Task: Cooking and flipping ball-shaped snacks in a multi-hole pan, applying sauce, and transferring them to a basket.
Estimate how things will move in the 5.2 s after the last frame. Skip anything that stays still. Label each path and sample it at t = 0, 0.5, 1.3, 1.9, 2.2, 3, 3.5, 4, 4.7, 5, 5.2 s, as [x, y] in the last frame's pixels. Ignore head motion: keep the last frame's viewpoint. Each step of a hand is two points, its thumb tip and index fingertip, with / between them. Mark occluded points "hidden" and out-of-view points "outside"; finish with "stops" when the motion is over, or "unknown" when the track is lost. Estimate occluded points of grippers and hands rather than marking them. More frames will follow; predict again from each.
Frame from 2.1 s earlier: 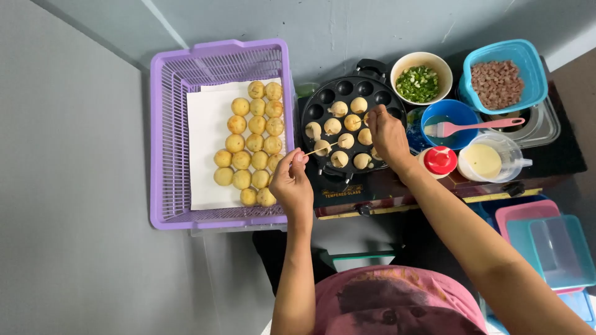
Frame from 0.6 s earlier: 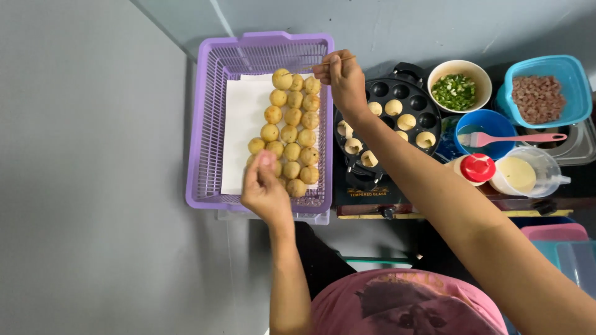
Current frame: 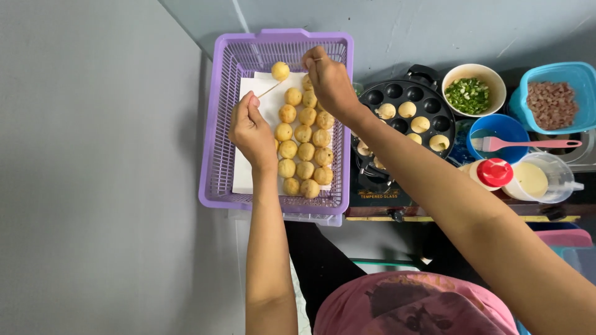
wooden skewer: [267, 91] [337, 112] [389, 144] [387, 145] [387, 144] [404, 171] [407, 175] stops
wooden skewer: [315, 61] [415, 81] [439, 139] [435, 140] [434, 142] [458, 160] [463, 174] [456, 173] [464, 189] [455, 192] [457, 191]
left hand: [249, 102]/[251, 95] [310, 125]/[312, 117] [379, 141]/[379, 138] [381, 138]/[381, 136] [382, 137]/[381, 135] [387, 163]/[389, 162] [388, 169]/[389, 167] stops
right hand: [310, 59]/[307, 65] [450, 74]/[430, 78] [461, 136]/[450, 138] [459, 137]/[446, 139] [454, 138]/[444, 141] [478, 156]/[466, 158] [485, 168]/[475, 170] [478, 167]/[468, 170] [495, 198]/[481, 195] [489, 201]/[473, 196] [486, 197]/[469, 194]

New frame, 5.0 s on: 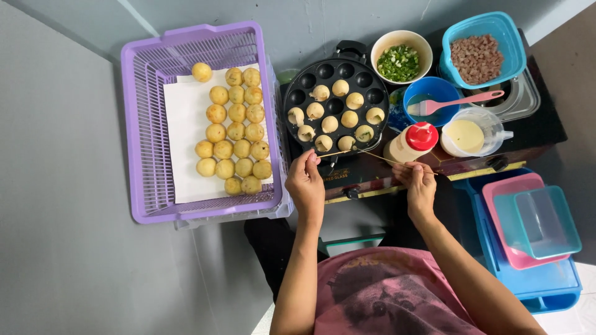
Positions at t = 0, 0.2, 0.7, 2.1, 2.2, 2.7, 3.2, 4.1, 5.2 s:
wooden skewer: [329, 154] [329, 156] [326, 156] [323, 151] [322, 149] [314, 113] [319, 113] [316, 151] [314, 152]
wooden skewer: [390, 161] [390, 160] [389, 153] [370, 131] [369, 130] [350, 101] [352, 102] [356, 143] [361, 139]
pale half-cooked snack ball: [346, 143] [346, 143] [346, 143] [341, 146] [340, 144] [329, 107] stops
left hand: [311, 155]/[312, 151] [310, 156]/[312, 152] [307, 157]/[309, 153] [308, 150]/[310, 148] [307, 150]/[309, 148] [305, 112]/[306, 110] [314, 113]/[314, 110] [301, 159]/[302, 153] [301, 158]/[301, 152]
right hand: [421, 164]/[407, 162] [415, 161]/[402, 160] [408, 153]/[400, 154] [385, 117]/[377, 124] [387, 114]/[378, 120] [366, 94]/[359, 97] [364, 102]/[360, 105] [378, 153]/[368, 148] [383, 144]/[374, 141]

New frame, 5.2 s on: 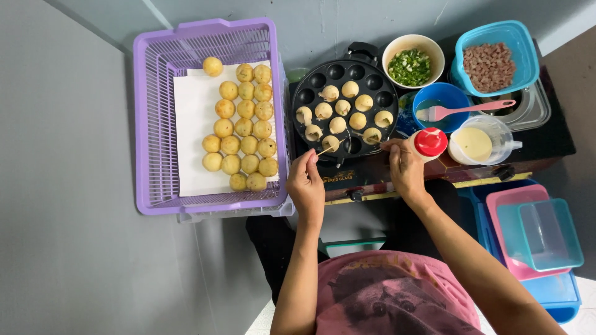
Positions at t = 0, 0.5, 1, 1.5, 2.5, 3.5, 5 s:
wooden skewer: [326, 150] [326, 149] [315, 136] [318, 132] [322, 128] [342, 121] [327, 161]
wooden skewer: [372, 140] [367, 144] [374, 132] [368, 126] [386, 122] [390, 108] [408, 140]
left hand: [312, 155]/[313, 149] [313, 155]/[313, 149] [305, 142]/[305, 136] [309, 135]/[310, 132] [308, 130]/[309, 125] [332, 121]/[332, 117] [302, 171]/[303, 164]
right hand: [394, 146]/[385, 142] [384, 154]/[376, 150] [394, 129]/[381, 129] [389, 128]/[377, 129] [413, 129]/[400, 126] [410, 113]/[402, 112] [435, 153]/[423, 147]

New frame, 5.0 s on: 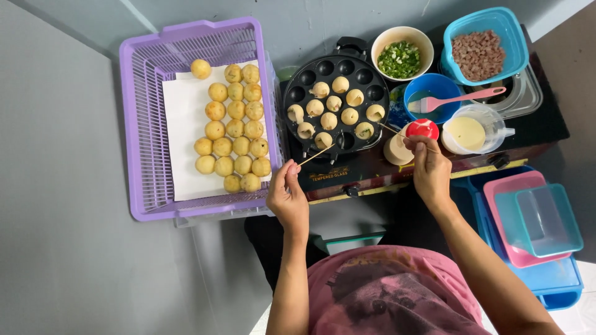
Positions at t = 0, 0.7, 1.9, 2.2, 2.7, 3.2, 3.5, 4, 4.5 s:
squeeze bottle with red cap: [413, 140] [413, 140] [413, 140] [413, 140] [413, 140] [413, 140] [410, 141] [410, 121] [412, 104]
wooden skewer: [314, 156] [341, 138] [359, 178] [351, 179] [337, 181] [322, 183] [316, 187] [305, 163] [299, 111]
wooden skewer: [394, 131] [387, 134] [380, 176] [369, 179] [350, 185] [331, 192] [324, 196] [323, 163] [322, 118]
left hand: [290, 168]/[290, 160] [331, 140]/[330, 136] [355, 176]/[358, 171] [362, 188]/[363, 186] [360, 194]/[362, 193] [325, 185]/[327, 187] [319, 190]/[322, 191] [304, 164]/[307, 161] [296, 111]/[298, 108]
right hand: [421, 142]/[409, 138] [412, 144]/[399, 140] [384, 166]/[383, 169] [371, 179]/[371, 179] [362, 182]/[364, 186] [400, 168]/[431, 152] [385, 153]/[423, 131] [395, 136]/[426, 106] [400, 126]/[425, 85]

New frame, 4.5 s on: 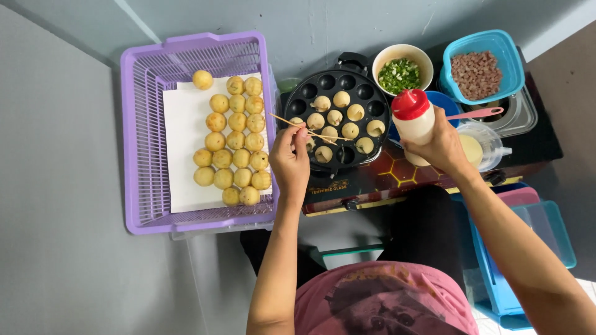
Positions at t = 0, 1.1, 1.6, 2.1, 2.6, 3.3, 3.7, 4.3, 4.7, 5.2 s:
squeeze bottle with red cap: [414, 125] [396, 105] [383, 101] [380, 101] [373, 101] [376, 100] [377, 99] [375, 101] [373, 102] [371, 105]
wooden skewer: [304, 129] [305, 100] [299, 100] [299, 104] [301, 106] [293, 108] [292, 106] [295, 107] [297, 109] [299, 108]
wooden skewer: [326, 137] [313, 108] [312, 107] [311, 111] [313, 116] [304, 115] [308, 112] [307, 115] [307, 119] [312, 120]
left hand: [301, 129]/[303, 126] [304, 97]/[304, 97] [296, 98]/[299, 98] [300, 103]/[300, 104] [304, 107]/[305, 107] [295, 107]/[296, 107] [294, 106]/[296, 106] [296, 108]/[298, 108] [298, 110]/[299, 110] [304, 111]/[305, 113]
right hand: [401, 145]/[426, 106] [393, 132]/[406, 90] [385, 124]/[392, 86] [386, 123]/[389, 85] [382, 126]/[381, 86] [385, 124]/[385, 85] [384, 124]/[385, 83] [384, 125]/[384, 85] [382, 125]/[381, 86] [381, 127]/[378, 88]

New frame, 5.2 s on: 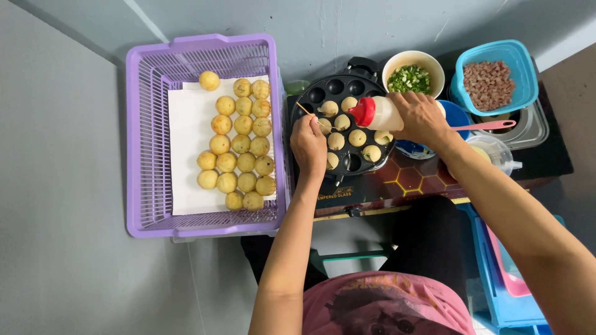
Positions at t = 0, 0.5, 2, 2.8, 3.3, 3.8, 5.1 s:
squeeze bottle with red cap: [384, 114] [388, 114] [393, 111] [394, 114] [432, 143] [422, 162] [415, 163]
wooden skewer: [309, 114] [309, 116] [311, 117] [314, 114] [317, 116] [327, 118] [320, 124]
wooden skewer: [322, 126] [323, 123] [323, 123] [326, 122] [330, 125] [332, 126] [377, 101]
left hand: [314, 117]/[315, 118] [311, 117]/[313, 118] [313, 118]/[314, 118] [318, 116]/[319, 116] [318, 117]/[319, 118] [330, 121]/[329, 121] [304, 113]/[303, 113]
right hand: [392, 135]/[390, 95] [395, 134]/[389, 98] [401, 123]/[386, 96] [397, 133]/[391, 95] [412, 154]/[447, 131] [401, 170]/[435, 152] [404, 76]/[391, 92]

